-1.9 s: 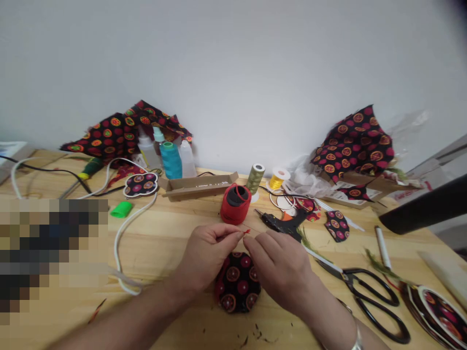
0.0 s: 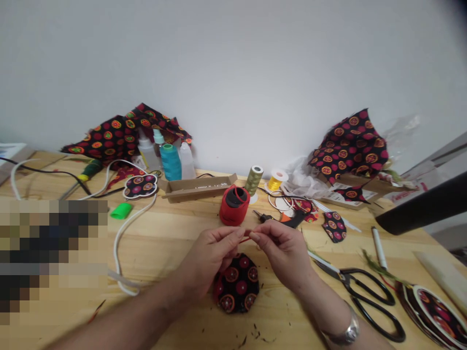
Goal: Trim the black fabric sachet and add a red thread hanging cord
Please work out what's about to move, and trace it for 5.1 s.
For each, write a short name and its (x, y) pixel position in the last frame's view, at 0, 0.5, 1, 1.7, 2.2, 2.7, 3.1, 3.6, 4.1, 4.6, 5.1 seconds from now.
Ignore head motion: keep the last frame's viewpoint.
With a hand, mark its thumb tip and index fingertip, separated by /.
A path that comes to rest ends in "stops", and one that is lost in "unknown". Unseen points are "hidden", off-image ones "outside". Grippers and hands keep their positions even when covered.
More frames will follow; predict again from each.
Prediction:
left hand: (246, 229)/(254, 240) (249, 238)/(255, 239) (250, 237)/(254, 242) (248, 239)/(250, 245) (248, 238)/(251, 243) (248, 236)/(252, 243) (248, 240)/(250, 246) (244, 233)/(244, 239) stops
right hand: (253, 232)/(250, 239) (252, 231)/(251, 239) (252, 233)/(251, 240) (251, 233)/(250, 241) (251, 233)/(250, 238) (251, 234)/(250, 240) (250, 234)/(249, 240) (251, 234)/(246, 223) (250, 233)/(248, 235) stops

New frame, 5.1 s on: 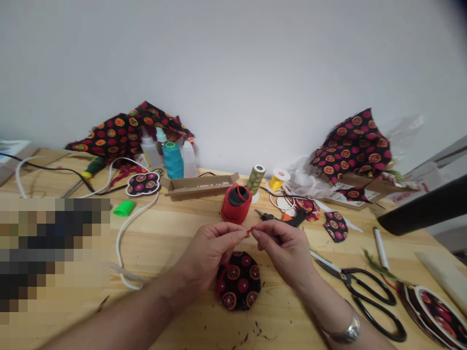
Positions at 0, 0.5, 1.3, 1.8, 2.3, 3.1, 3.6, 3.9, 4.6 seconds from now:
left hand: (247, 232)/(248, 238) (247, 231)/(249, 238) (246, 229)/(246, 235) (243, 227)/(241, 236) (246, 228)/(246, 234) (247, 233)/(253, 232) (248, 236)/(256, 233) (249, 237)/(260, 233) (250, 239)/(260, 234)
right hand: (254, 231)/(251, 235) (255, 232)/(252, 235) (253, 236)/(249, 237) (249, 242)/(245, 244) (249, 242)/(244, 244) (251, 247)/(245, 247) (257, 240)/(248, 240) (258, 237)/(249, 236) (258, 236)/(250, 236)

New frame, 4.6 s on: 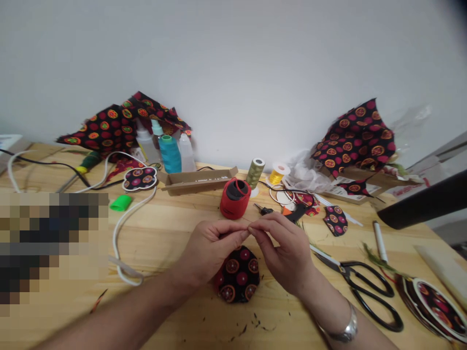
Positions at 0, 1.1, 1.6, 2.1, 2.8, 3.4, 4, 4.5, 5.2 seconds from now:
left hand: (248, 233)/(258, 228) (247, 226)/(250, 229) (248, 230)/(253, 232) (249, 231)/(253, 236) stops
right hand: (256, 230)/(248, 230) (254, 229)/(250, 220) (251, 228)/(254, 224) (251, 228)/(253, 229) (250, 230)/(253, 230) (252, 228)/(253, 228) (253, 226)/(253, 227) (255, 227)/(254, 227) (253, 228)/(252, 231)

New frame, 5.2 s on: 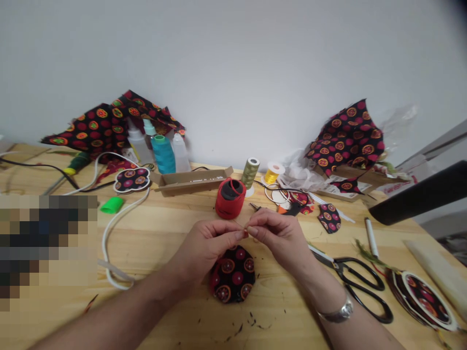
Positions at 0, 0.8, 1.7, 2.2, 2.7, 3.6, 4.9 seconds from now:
red thread cord: (246, 231) (244, 233) (244, 233) (244, 229) (242, 223) (241, 224) (241, 230)
left hand: (248, 233)/(252, 235) (249, 236)/(254, 233) (249, 237)/(253, 238) (244, 228)/(248, 234) (240, 223)/(241, 227) (241, 225)/(244, 227) (243, 233)/(249, 235)
right hand: (247, 228)/(246, 231) (246, 230)/(245, 233) (246, 230)/(244, 233) (245, 227)/(243, 229) (242, 230)/(241, 235) (239, 238)/(237, 246) (249, 240)/(243, 245)

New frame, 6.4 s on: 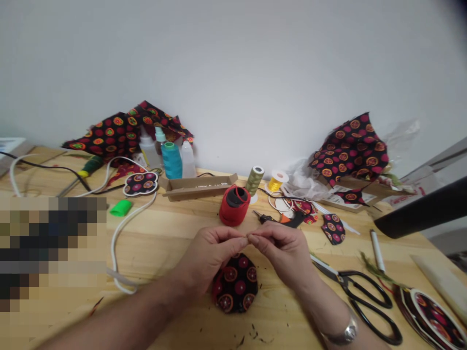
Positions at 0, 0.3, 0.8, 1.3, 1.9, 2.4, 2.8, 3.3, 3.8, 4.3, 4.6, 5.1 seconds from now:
left hand: (251, 240)/(251, 244) (248, 237)/(251, 250) (248, 242)/(249, 248) (244, 231)/(245, 236) (248, 236)/(251, 241) (250, 244)/(251, 249) (249, 242)/(255, 246) (243, 239)/(251, 244) (240, 235)/(246, 242) (240, 232)/(245, 238) stops
right hand: (250, 237)/(249, 241) (251, 235)/(250, 243) (250, 238)/(249, 244) (248, 238)/(245, 237) (252, 234)/(247, 238) (251, 236)/(245, 239) (257, 235)/(246, 238) (253, 238)/(246, 240) (250, 238)/(244, 238) (251, 241)/(244, 241) (249, 245)/(241, 243) (247, 249)/(240, 250)

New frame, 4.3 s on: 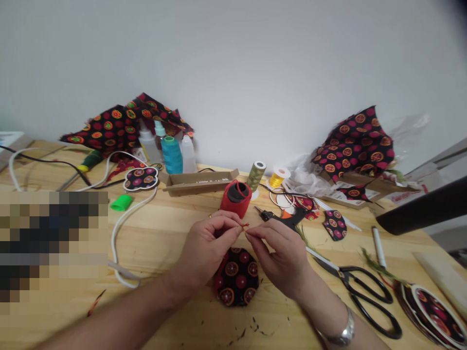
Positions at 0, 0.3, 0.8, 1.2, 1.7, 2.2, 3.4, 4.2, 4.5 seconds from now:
red thread cord: (244, 227) (244, 227) (243, 228) (243, 230) (248, 234) (257, 244) (255, 241) stops
left hand: (241, 227)/(246, 233) (241, 227)/(246, 231) (239, 228)/(245, 233) (241, 229)/(245, 236) (251, 241)/(258, 247) (253, 242)/(260, 249) (249, 237)/(256, 243) (247, 232)/(253, 235) (249, 235)/(254, 238)
right hand: (252, 236)/(245, 236) (250, 240)/(242, 238) (248, 244)/(241, 245) (249, 245)/(243, 249) (256, 237)/(244, 232) (253, 235)/(251, 238) (251, 231)/(256, 227) (251, 234)/(247, 232) (254, 231)/(252, 237)

